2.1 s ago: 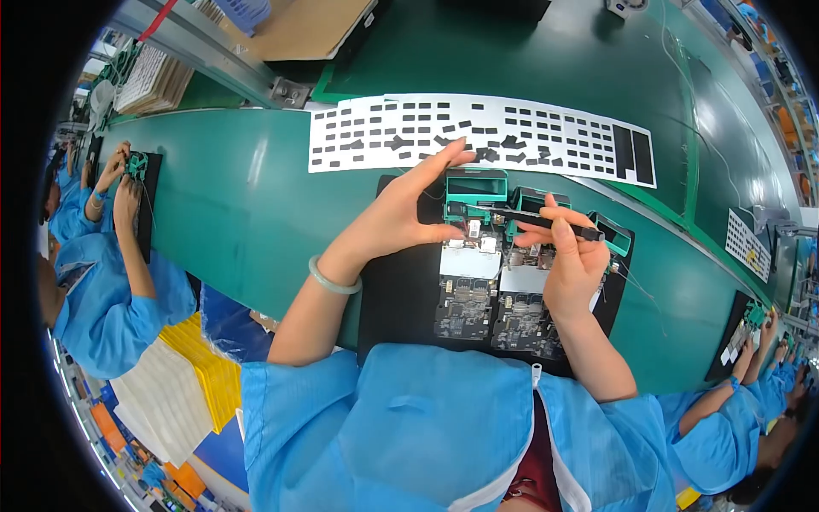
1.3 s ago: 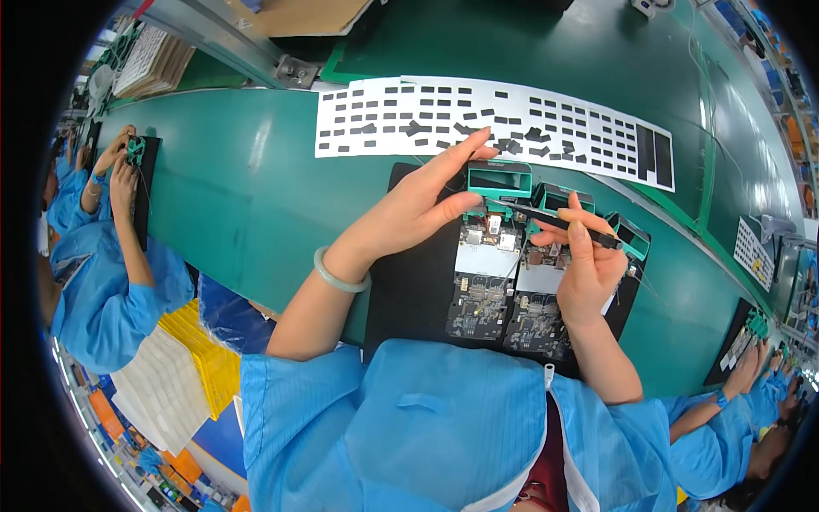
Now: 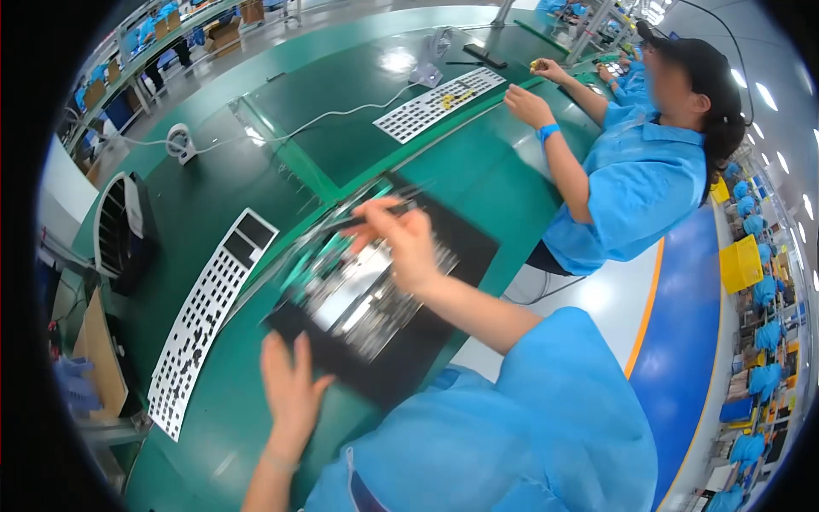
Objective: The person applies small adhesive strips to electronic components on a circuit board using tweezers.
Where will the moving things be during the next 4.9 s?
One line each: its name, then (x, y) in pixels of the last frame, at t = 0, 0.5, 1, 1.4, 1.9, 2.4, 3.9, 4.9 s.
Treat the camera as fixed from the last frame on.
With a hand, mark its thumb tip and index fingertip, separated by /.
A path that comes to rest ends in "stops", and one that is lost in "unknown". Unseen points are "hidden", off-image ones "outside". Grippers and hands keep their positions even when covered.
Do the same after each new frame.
black tweezers: (377, 215) (337, 258) (295, 275) (266, 286) (231, 300) (240, 326) (216, 371) (317, 303)
black tray with three circuit boards: (381, 292) (434, 220) stops
black tray with three circuit boards: hidden hidden hidden hidden hidden hidden outside (279, 425)
white sheet of black adhesive strips: (205, 314) (205, 314) (209, 318) (215, 314) (203, 303) (213, 295) (192, 311) (192, 311)
left hand: (321, 389)/(295, 346) (331, 297)/(319, 257) (204, 319)/(193, 294) (202, 312)/(194, 288) (204, 325)/(196, 302) (216, 324)/(208, 299) unknown
right hand: (373, 213)/(357, 221) (317, 269)/(312, 262) (227, 292)/(223, 278) (226, 282)/(227, 272) (219, 285)/(218, 312) (224, 302)/(234, 335) (208, 341)/(212, 367) (320, 261)/(308, 291)

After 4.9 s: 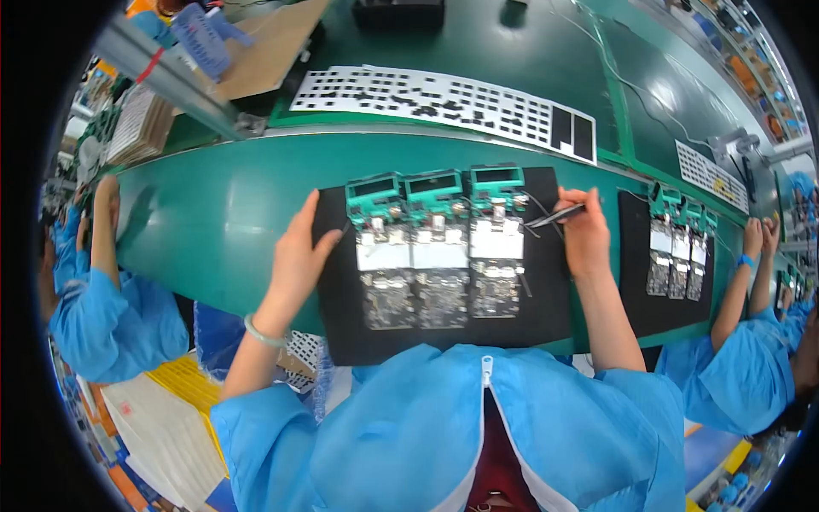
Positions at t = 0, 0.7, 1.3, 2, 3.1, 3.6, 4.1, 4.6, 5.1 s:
black tweezers: (561, 214) (569, 215) (598, 164) (585, 146) (578, 144) (605, 189) (584, 147) (575, 221) (577, 212)
black tray with three circuit boards: (442, 266) (473, 270) (474, 254) stops
white sheet of black adhesive strips: (448, 101) (448, 101) (461, 104) (462, 105) (457, 103) (456, 102) (454, 103) (457, 101) (478, 105)
left hand: (331, 236)/(314, 195) (463, 206)/(488, 192) (510, 121)/(536, 109) (506, 121)/(538, 118) (500, 126)/(535, 126) (504, 123)/(529, 117) (507, 123)/(535, 115) (506, 111)/(537, 103) (467, 216)/(493, 197)
right hand: (597, 191)/(566, 199) (593, 181)/(573, 203) (603, 161)/(593, 154) (584, 142)/(578, 136) (582, 141)/(573, 136) (605, 186)/(595, 178) (593, 142)/(580, 138) (589, 210)/(574, 215) (586, 199)/(574, 209)

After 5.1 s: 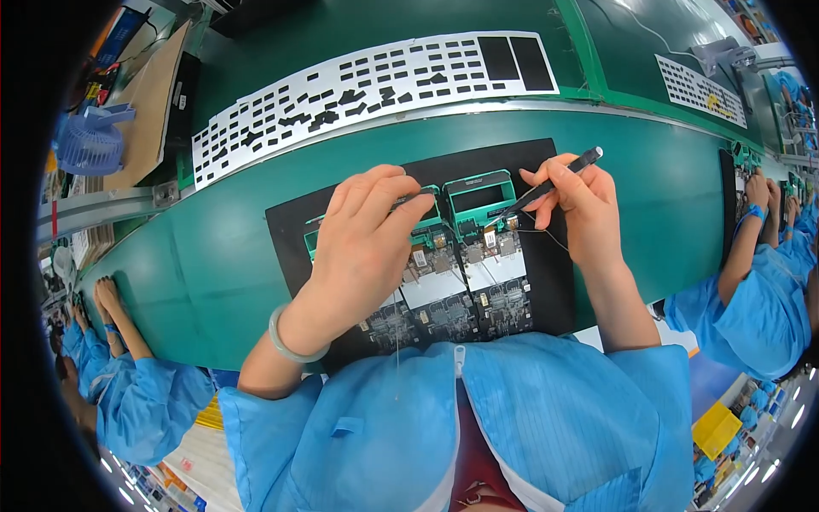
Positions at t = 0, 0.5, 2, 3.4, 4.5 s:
black tweezers: (548, 186) (538, 183) (574, 82) (525, 220) (501, 234)
left hand: (399, 232)/(423, 202) (394, 230)/(426, 204) (478, 68)/(516, 54) (381, 180)/(406, 143) (371, 217)/(369, 220)
right hand: (556, 165)/(542, 181) (551, 161)/(535, 177) (582, 78)/(572, 72) (552, 226)/(532, 211) (517, 231)/(500, 220)

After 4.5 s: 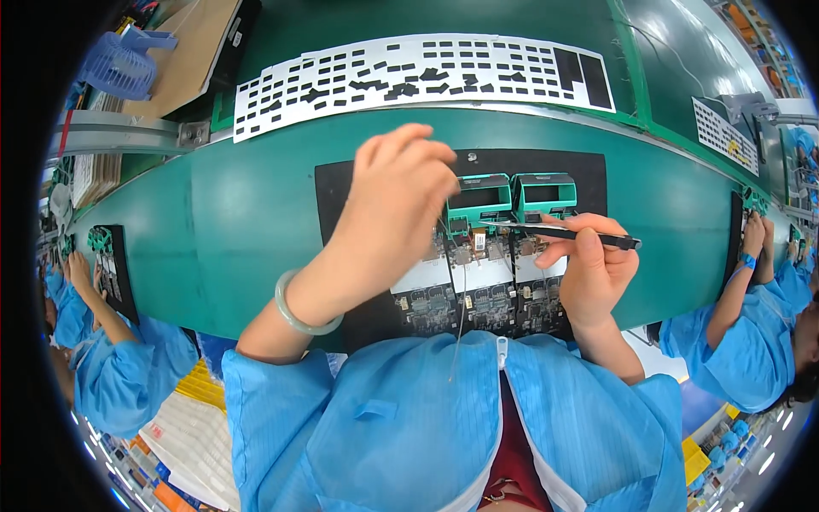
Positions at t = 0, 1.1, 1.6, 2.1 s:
black tweezers: (566, 233) (548, 219) (547, 217) (643, 174)
left hand: (444, 196)/(441, 198) (394, 238)/(422, 206) (418, 250)/(435, 219) (441, 196)/(469, 157)
right hand: (581, 232)/(566, 220) (562, 214)/(544, 207) (562, 212)/(543, 206) (663, 178)/(648, 168)

